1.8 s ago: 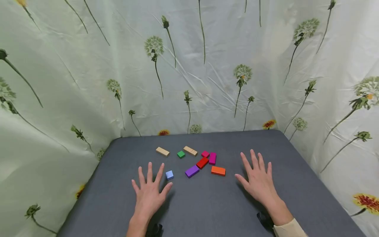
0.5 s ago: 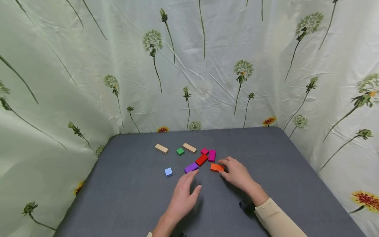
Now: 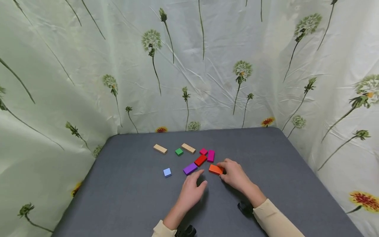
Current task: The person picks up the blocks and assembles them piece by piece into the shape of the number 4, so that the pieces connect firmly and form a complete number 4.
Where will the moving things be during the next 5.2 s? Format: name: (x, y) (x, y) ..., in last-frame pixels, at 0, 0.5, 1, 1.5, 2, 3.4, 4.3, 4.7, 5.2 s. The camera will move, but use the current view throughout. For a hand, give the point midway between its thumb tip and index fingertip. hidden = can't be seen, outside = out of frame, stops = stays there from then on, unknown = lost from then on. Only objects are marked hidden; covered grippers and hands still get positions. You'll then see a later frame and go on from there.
orange rectangular block: (216, 169) (210, 173) (208, 177) (204, 182) (200, 187) (201, 189) stops
left hand: (203, 176) (203, 177) (200, 178) (199, 179) (196, 183) (197, 190) stops
right hand: (217, 172) (212, 176) (206, 180) (199, 184) (199, 189) (200, 193) (205, 180) (208, 163) (210, 155)

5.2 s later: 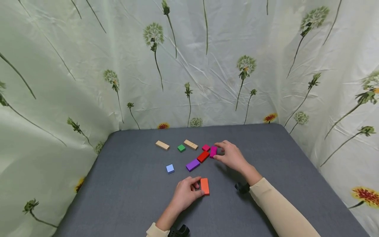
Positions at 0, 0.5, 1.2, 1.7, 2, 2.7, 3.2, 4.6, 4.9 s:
long magenta block: (213, 152) (214, 152) (213, 152) (213, 152) (215, 152) (215, 156) (210, 162) (202, 171) (203, 172)
right hand: (213, 152) (213, 152) (212, 153) (211, 153) (213, 153) (213, 157) (207, 164) (200, 172) (200, 172)

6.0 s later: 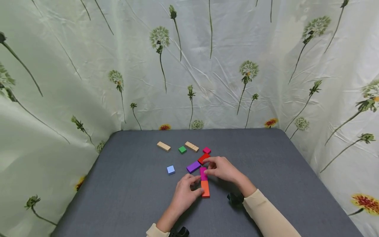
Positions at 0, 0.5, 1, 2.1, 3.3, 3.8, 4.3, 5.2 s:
small pink square block: (207, 150) (207, 150) (207, 150) (210, 149) (209, 159) (208, 164) (204, 164) (202, 165)
right hand: (202, 169) (205, 151) (206, 149) (209, 150) (208, 161) (207, 166) (203, 165) (201, 165)

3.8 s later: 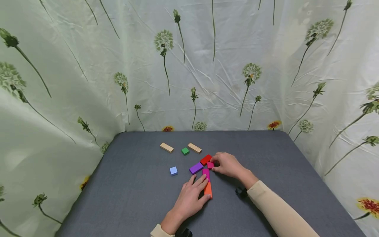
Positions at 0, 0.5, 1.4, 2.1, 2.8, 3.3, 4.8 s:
right hand: (210, 167) (206, 166) (203, 167) (203, 167) (206, 158) (206, 157) (209, 156)

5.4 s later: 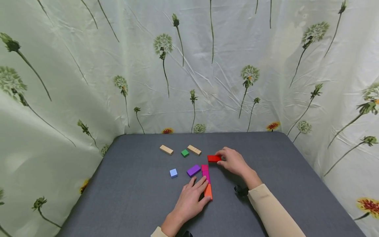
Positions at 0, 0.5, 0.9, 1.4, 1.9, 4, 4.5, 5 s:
red rectangular block: (214, 159) (216, 163) (215, 166) stops
right hand: (215, 161) (216, 165) (216, 168) (215, 170) (215, 170) (210, 152) (201, 145) (196, 147)

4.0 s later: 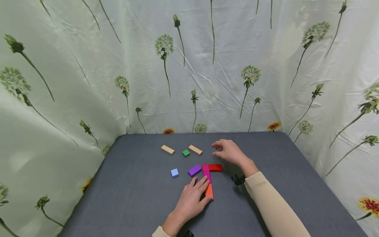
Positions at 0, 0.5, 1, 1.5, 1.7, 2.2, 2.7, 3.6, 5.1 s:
plain wooden block: (195, 149) (195, 149) (195, 149) (195, 150) (195, 150) (195, 150) (194, 150) (194, 149) (205, 156)
right hand: (211, 152) (202, 145) (197, 147) (197, 151) (197, 152) (197, 153) (197, 154) (196, 149) (201, 149)

